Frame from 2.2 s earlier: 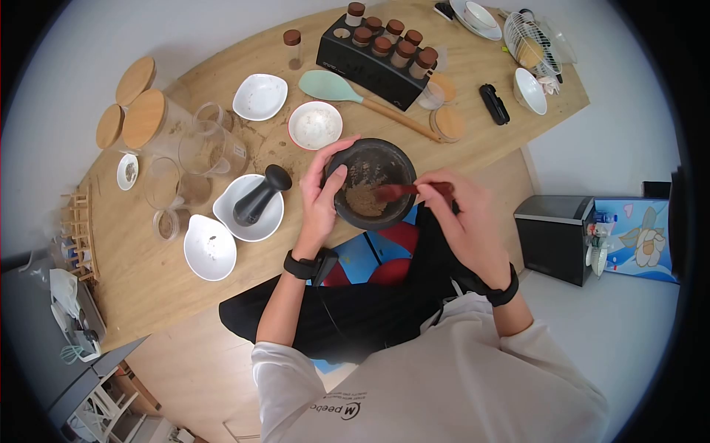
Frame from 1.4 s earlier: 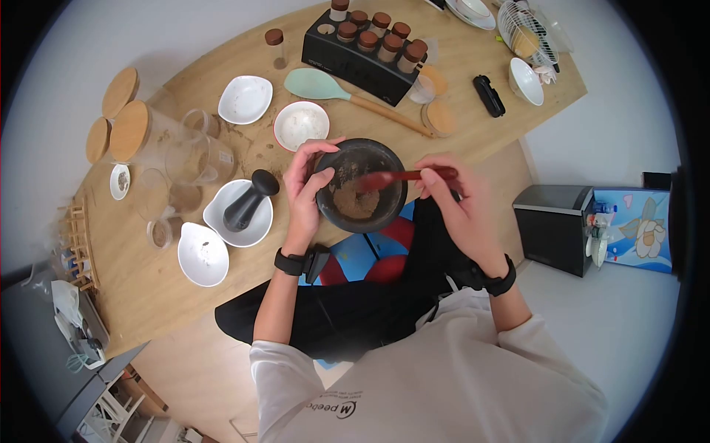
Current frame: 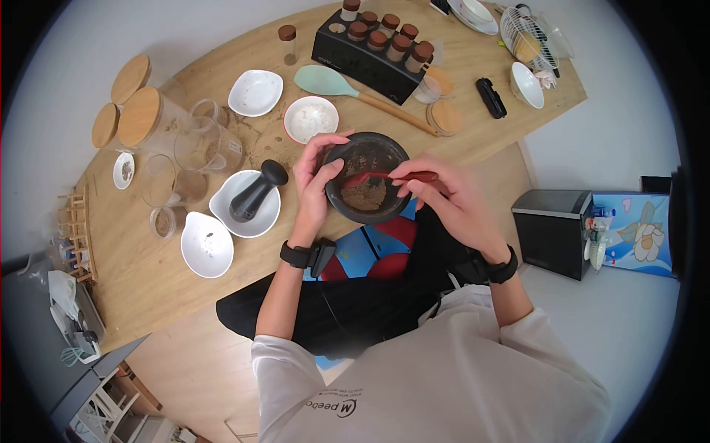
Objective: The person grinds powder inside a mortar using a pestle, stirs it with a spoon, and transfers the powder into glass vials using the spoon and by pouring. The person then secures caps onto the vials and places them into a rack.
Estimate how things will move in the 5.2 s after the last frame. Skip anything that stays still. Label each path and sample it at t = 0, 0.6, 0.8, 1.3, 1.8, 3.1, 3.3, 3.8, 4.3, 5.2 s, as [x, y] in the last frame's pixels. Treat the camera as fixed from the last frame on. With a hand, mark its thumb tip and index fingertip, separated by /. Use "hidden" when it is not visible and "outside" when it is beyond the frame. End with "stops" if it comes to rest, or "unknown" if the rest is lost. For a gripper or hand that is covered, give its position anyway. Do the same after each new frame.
small red spatula spoon: [389, 176] [403, 169] [397, 177] [395, 173] [412, 169] [405, 170] [411, 159] [410, 157] [416, 177] [400, 182]
right hand: [409, 186]/[395, 178] [413, 181]/[407, 168] [413, 185]/[404, 170] [412, 179]/[401, 166] [423, 179]/[423, 165] [418, 176]/[419, 163] [420, 171]/[420, 159] [415, 168]/[416, 157] [415, 167]/[422, 162] [401, 175]/[410, 170]

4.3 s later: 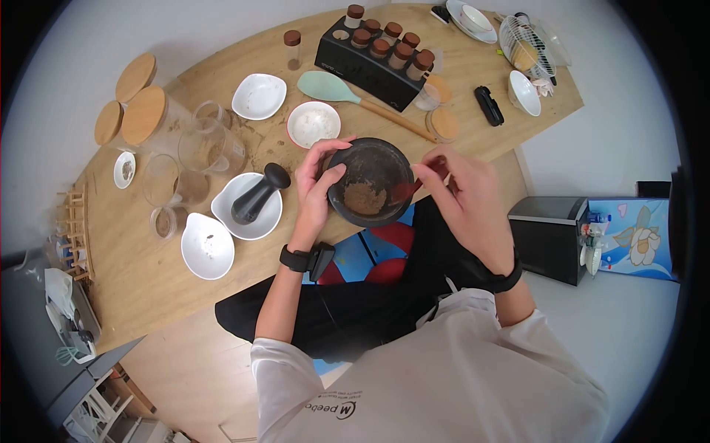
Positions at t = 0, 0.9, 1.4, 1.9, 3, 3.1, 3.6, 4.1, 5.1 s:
small red spatula spoon: [417, 182] [402, 186] [415, 175] [404, 183] [409, 162] [401, 167] [406, 172] [411, 159] [388, 184]
right hand: [417, 171]/[424, 167] [403, 180]/[412, 175] [419, 169]/[424, 167] [412, 170]/[419, 167] [413, 168]/[416, 161] [410, 171]/[412, 162] [413, 167]/[417, 162] [418, 163]/[417, 157] [412, 195]/[396, 192]

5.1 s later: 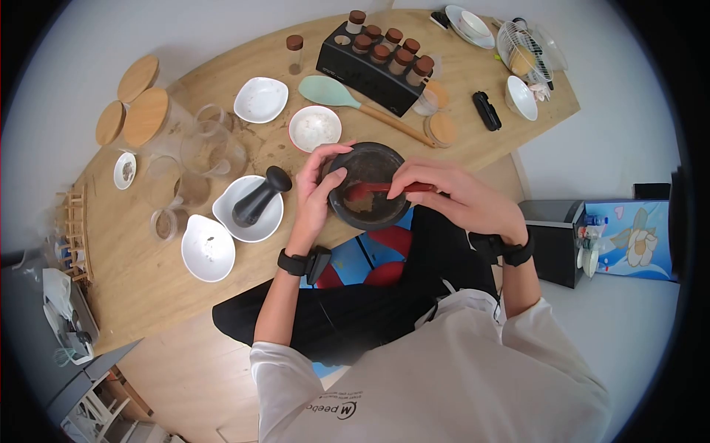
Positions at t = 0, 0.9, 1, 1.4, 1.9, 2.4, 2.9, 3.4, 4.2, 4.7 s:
small red spatula spoon: [388, 187] [396, 209] [400, 209] [413, 202] [415, 174] [351, 106] [337, 116] stops
right hand: [412, 199]/[397, 195] [419, 221]/[411, 224] [425, 220]/[416, 224] [437, 211]/[425, 212] [441, 178]/[431, 180] [390, 79]/[372, 92] [354, 99]/[354, 102] [360, 100]/[369, 98] [287, 164]/[281, 136] [280, 201]/[276, 178]

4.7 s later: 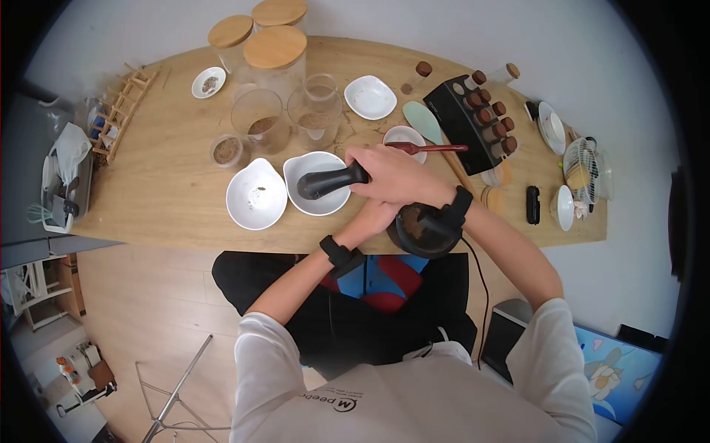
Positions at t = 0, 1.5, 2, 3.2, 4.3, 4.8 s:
black pestle: [333, 181] [443, 232] [448, 229] [447, 218] [440, 219] [449, 225]
left hand: [407, 195]/[408, 178] [417, 197]/[430, 184] [416, 198]/[429, 184] unknown
right hand: [352, 191]/[358, 170] [447, 237]/[451, 223] [449, 237]/[453, 224] [447, 228]/[453, 215] stops

